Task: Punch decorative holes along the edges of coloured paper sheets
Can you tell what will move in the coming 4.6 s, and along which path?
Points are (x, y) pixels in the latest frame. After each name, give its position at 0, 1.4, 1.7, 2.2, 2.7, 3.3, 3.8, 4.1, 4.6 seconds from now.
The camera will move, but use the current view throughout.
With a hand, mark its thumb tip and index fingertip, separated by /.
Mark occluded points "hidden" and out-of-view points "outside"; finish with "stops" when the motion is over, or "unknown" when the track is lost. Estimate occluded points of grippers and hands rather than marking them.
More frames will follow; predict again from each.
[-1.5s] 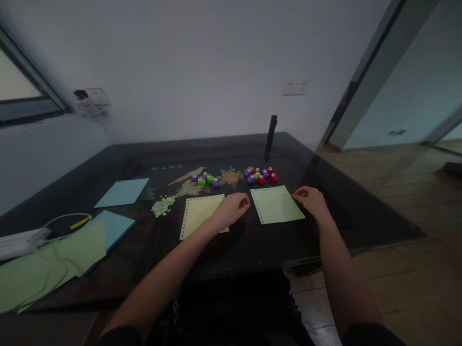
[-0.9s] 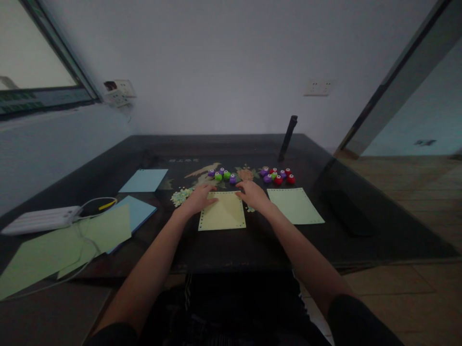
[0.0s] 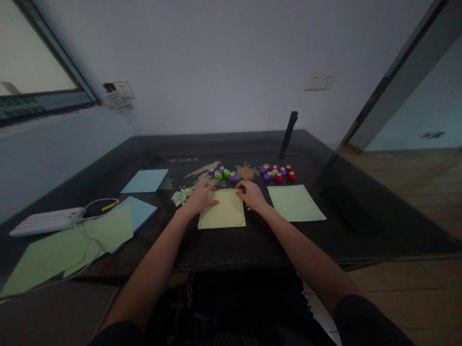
yellow perforated paper sheet: (222, 208) (223, 186) (225, 182) (224, 180) (223, 182) (209, 169) (195, 165) (198, 166) (206, 165)
left hand: (217, 201)/(216, 191) (214, 183)/(215, 180) (219, 191)/(221, 185) (219, 190)/(220, 185) (219, 191)/(220, 182) (209, 180)/(208, 174) (203, 175)/(202, 173) (207, 177)/(204, 171) (216, 180)/(212, 171)
right hand: (238, 193)/(236, 190) (239, 182)/(238, 185) (243, 177)/(240, 181) (244, 179)/(242, 179) (243, 180)/(241, 181) (245, 176)/(243, 179) (229, 175)/(231, 170) (226, 175)/(229, 172) unknown

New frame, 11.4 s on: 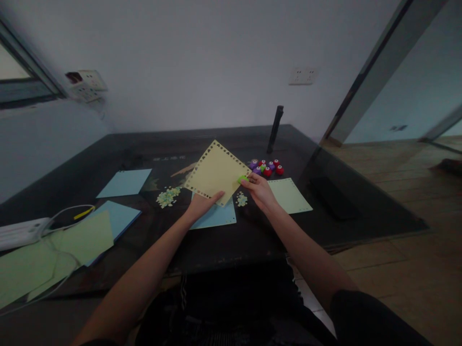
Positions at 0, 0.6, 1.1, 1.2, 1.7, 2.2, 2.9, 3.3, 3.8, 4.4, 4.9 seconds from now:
yellow perforated paper sheet: (217, 173) (217, 174) (213, 172) (212, 171) (211, 171) (212, 171) (212, 170) (212, 171) (222, 177) (226, 180) (232, 182)
green craft hole punch: (243, 179) (242, 179) (240, 180) (240, 180) (251, 185) (249, 186) (249, 187) (253, 178) (285, 163) (278, 164) (277, 164)
left hand: (222, 192)/(219, 181) (221, 193)/(220, 182) (219, 191)/(217, 178) (218, 190)/(215, 176) (217, 190)/(214, 177) (217, 190)/(214, 177) (216, 188)/(214, 190) (213, 185)/(211, 192) (215, 187)/(217, 195) (219, 191)/(221, 197) (223, 193)/(224, 190)
right hand: (240, 182)/(246, 179) (239, 182)/(243, 178) (237, 184)/(240, 177) (238, 184)/(239, 178) (253, 175)/(246, 186) (250, 177)/(245, 187) (245, 188)/(242, 183) (253, 179)/(251, 176) (283, 163)/(285, 162) (277, 166)/(275, 163) (273, 162)/(271, 160)

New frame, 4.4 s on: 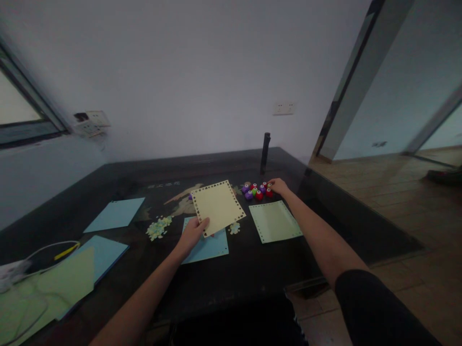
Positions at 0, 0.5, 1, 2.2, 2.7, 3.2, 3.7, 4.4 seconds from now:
yellow perforated paper sheet: (218, 207) (224, 209) (232, 209) (277, 212) (278, 221) stops
left hand: (211, 219)/(213, 225) (215, 221)/(216, 217) (223, 222)/(224, 216) (255, 214)/(256, 210) (256, 222)/(257, 215) (257, 224)/(258, 220) (260, 216)/(253, 204) (265, 221)/(257, 202)
right hand: (269, 188)/(267, 185) (264, 185)/(263, 183) (266, 188)/(267, 182) (288, 205)/(288, 201) (288, 214)/(287, 206) (289, 215)/(286, 206) (291, 210)/(289, 205) (290, 211)/(287, 206)

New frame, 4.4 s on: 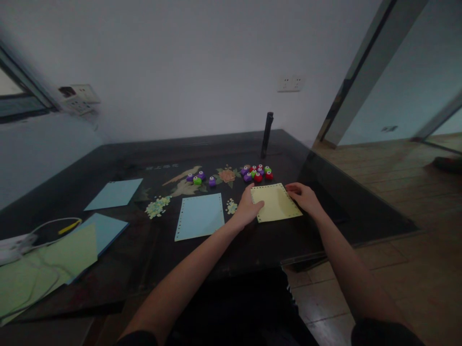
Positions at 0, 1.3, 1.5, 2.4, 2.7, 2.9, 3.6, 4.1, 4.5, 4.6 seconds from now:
blue perforated paper sheet: (200, 215) (200, 215) (200, 215) (199, 210) (206, 193) (207, 191) (218, 174) (240, 170) stops
left hand: (262, 201)/(255, 183) (202, 208)/(198, 193) (202, 208)/(198, 194) (194, 195)/(188, 183) (199, 198)/(199, 202) (200, 200)/(197, 209) (187, 188)/(193, 196) (200, 180)/(196, 176) (201, 185)/(199, 178) (201, 186)/(199, 178)
right hand: (288, 192)/(286, 188) (213, 207)/(212, 194) (213, 207)/(214, 193) (216, 193)/(217, 191) (224, 180)/(226, 177) (225, 177)/(226, 175) (229, 187)/(232, 188) (243, 187)/(245, 184) stops

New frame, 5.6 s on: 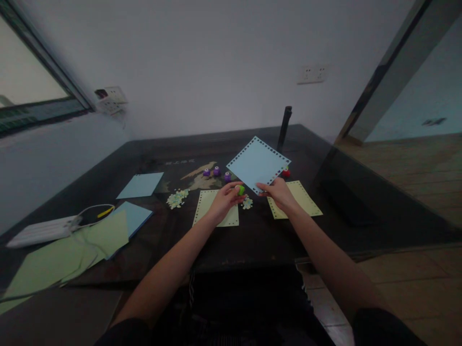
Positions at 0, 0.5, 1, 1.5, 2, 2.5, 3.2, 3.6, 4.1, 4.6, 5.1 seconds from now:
blue perforated paper sheet: (258, 164) (256, 163) (254, 163) (249, 165) stops
left hand: (241, 188)/(242, 184) (248, 196)/(246, 191) stops
right hand: (255, 185)/(258, 180) (253, 185)/(255, 183) (252, 186)/(254, 184) (250, 190)/(251, 189) stops

